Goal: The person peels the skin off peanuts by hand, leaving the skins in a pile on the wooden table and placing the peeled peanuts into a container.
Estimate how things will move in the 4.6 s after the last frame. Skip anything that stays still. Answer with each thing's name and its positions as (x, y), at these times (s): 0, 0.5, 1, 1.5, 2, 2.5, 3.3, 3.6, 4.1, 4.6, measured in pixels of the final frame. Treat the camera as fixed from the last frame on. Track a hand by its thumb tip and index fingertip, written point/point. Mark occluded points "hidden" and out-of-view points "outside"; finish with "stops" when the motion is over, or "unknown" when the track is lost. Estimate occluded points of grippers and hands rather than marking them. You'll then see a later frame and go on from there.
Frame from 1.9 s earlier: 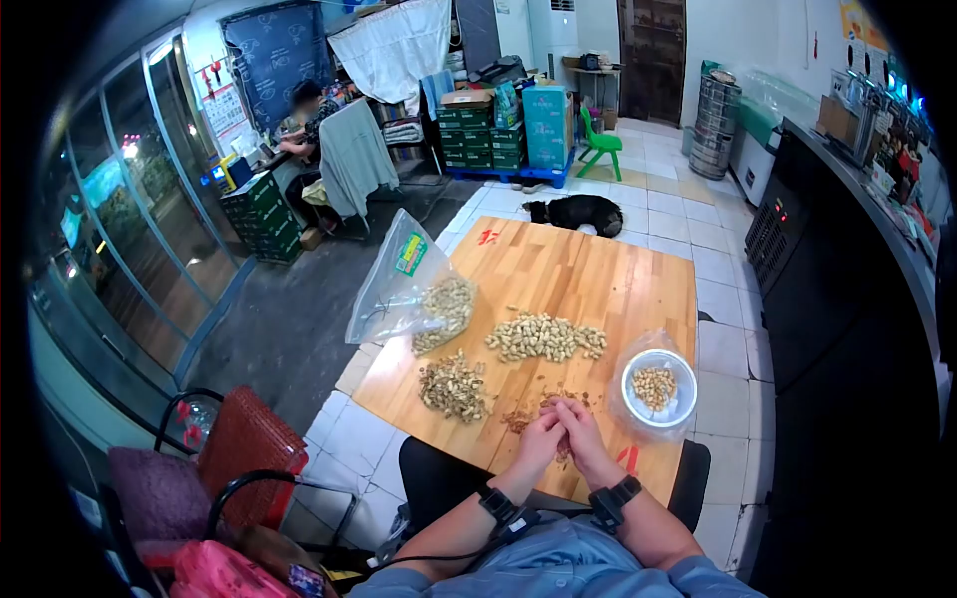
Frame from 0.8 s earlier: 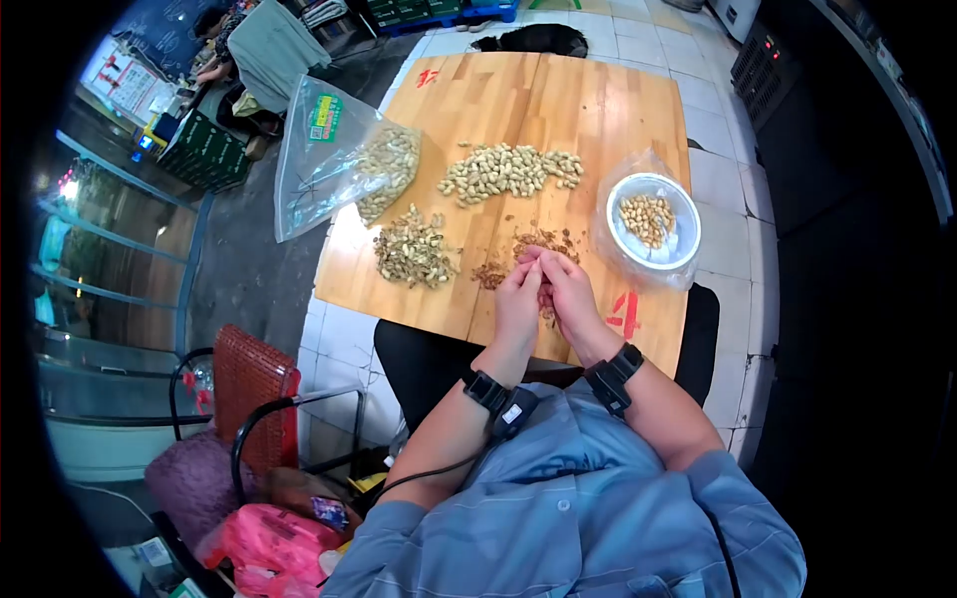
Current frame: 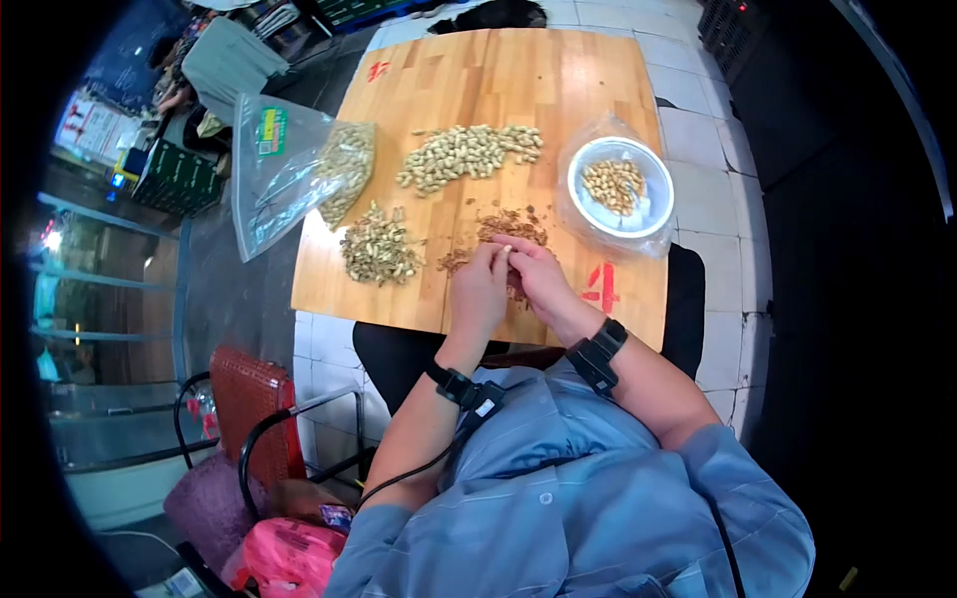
peanut: (507, 250) hidden hidden hidden (479, 265) hidden hidden hidden (493, 247) hidden
left hand: (507, 253)/(503, 256) (457, 254)/(456, 250) (434, 243)/(434, 233) (480, 239)/(507, 230) (462, 249)/(484, 238) (524, 194)/(533, 178) (497, 238)/(525, 235) (495, 249)/(519, 246) (468, 229)/(501, 222) (564, 129)/(592, 137)
right hand: (509, 254)/(494, 241) (519, 246)/(510, 243) (515, 244)/(507, 240) (493, 258)/(492, 259) (496, 240)/(491, 244) (524, 258)/(512, 253) (517, 255)/(511, 257) (512, 260)/(507, 262) (533, 242)/(526, 245) (532, 259)/(526, 263)

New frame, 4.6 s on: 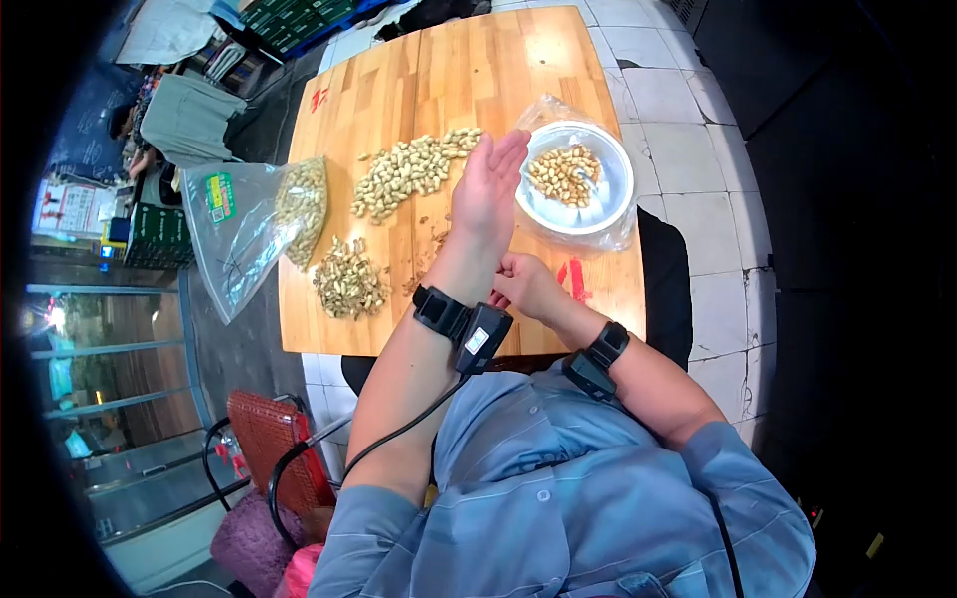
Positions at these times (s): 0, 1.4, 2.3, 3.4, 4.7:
peanut: hidden hidden (432, 183) (411, 268) hidden
left hand: (481, 137)/(520, 135) (388, 302)/(389, 292) (390, 314)/(395, 303) (402, 275)/(407, 253) (422, 286)/(437, 281)
right hand: (486, 274)/(482, 279) (431, 179)/(433, 167) (436, 185)/(432, 175) (429, 271)/(420, 264) (399, 292)/(391, 280)

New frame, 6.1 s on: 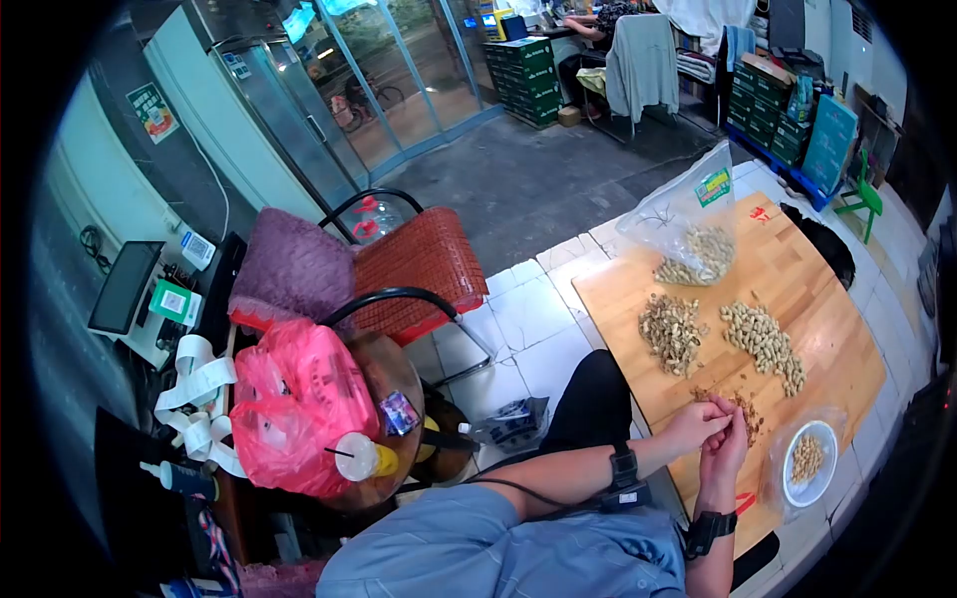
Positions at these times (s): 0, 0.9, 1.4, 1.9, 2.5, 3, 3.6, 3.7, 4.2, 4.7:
left hand: (728, 418)/(728, 425) (741, 418)/(741, 428) (741, 423)/(743, 429) (745, 433)/(750, 437) (736, 433)/(739, 439) (743, 424)/(745, 429) (740, 419)/(741, 427) (742, 418)/(739, 425) (740, 421)/(740, 416) (714, 377)/(708, 378)
right hand: (741, 409)/(719, 399) (753, 417)/(738, 403) (761, 432)/(749, 419) (763, 429)/(749, 416) (755, 428)/(740, 421) (758, 424)/(742, 414) (746, 430)/(745, 409) (743, 430)/(744, 408) (736, 427)/(735, 412) (740, 425)/(737, 415)

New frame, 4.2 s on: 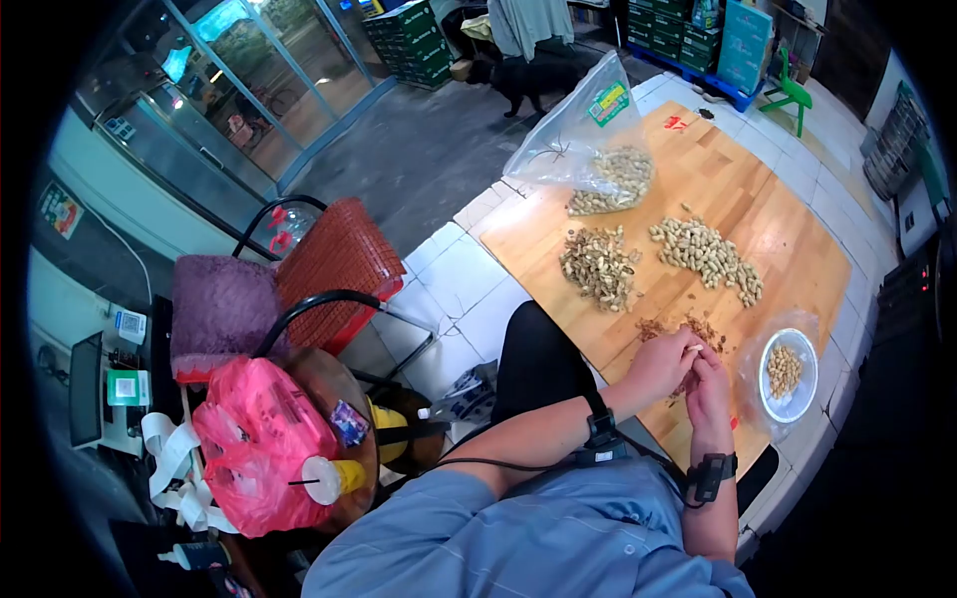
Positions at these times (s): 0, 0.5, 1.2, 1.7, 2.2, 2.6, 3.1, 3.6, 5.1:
peanut: (697, 348) (701, 345) (707, 341) (697, 341) hidden hidden hidden (662, 338) (677, 345)
left hand: (695, 351)/(694, 345) (654, 308)/(648, 310) (612, 239)/(607, 234) (602, 237)/(605, 225) (660, 313)/(682, 314) (661, 324)/(672, 332) (663, 328)/(674, 337) (649, 308)/(684, 312) (664, 312)/(699, 323)
right hand: (694, 356)/(689, 339) (698, 352)/(693, 341) (748, 337)/(711, 326) (716, 335)/(700, 323) (673, 330)/(665, 315) (682, 329)/(679, 318) (676, 335)/(670, 332) (714, 326)/(714, 313) (710, 350)/(705, 342)

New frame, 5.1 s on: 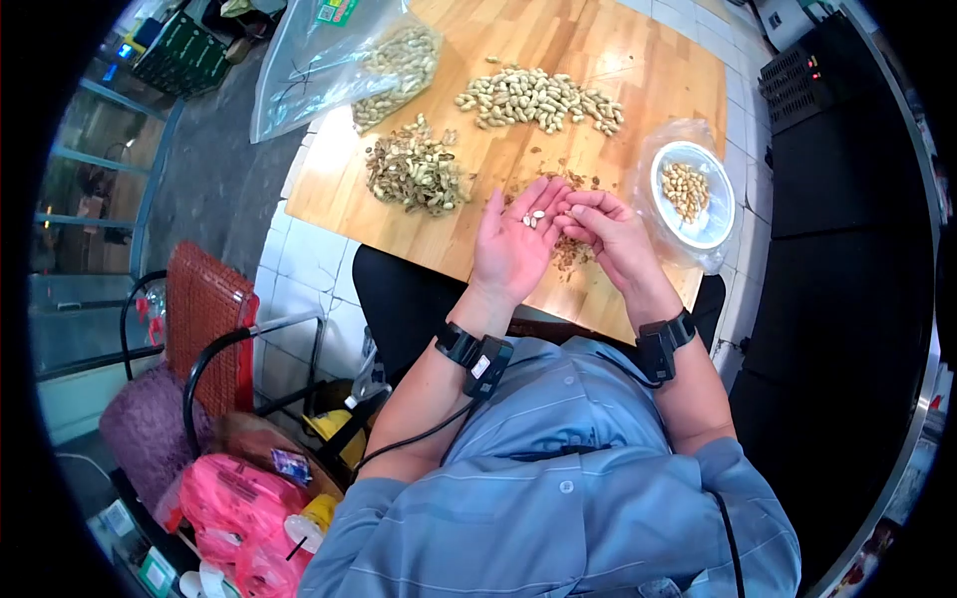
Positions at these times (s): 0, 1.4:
peanut: (532, 218) (514, 226)
left hand: (496, 189)/(550, 181) (490, 197)/(528, 188)

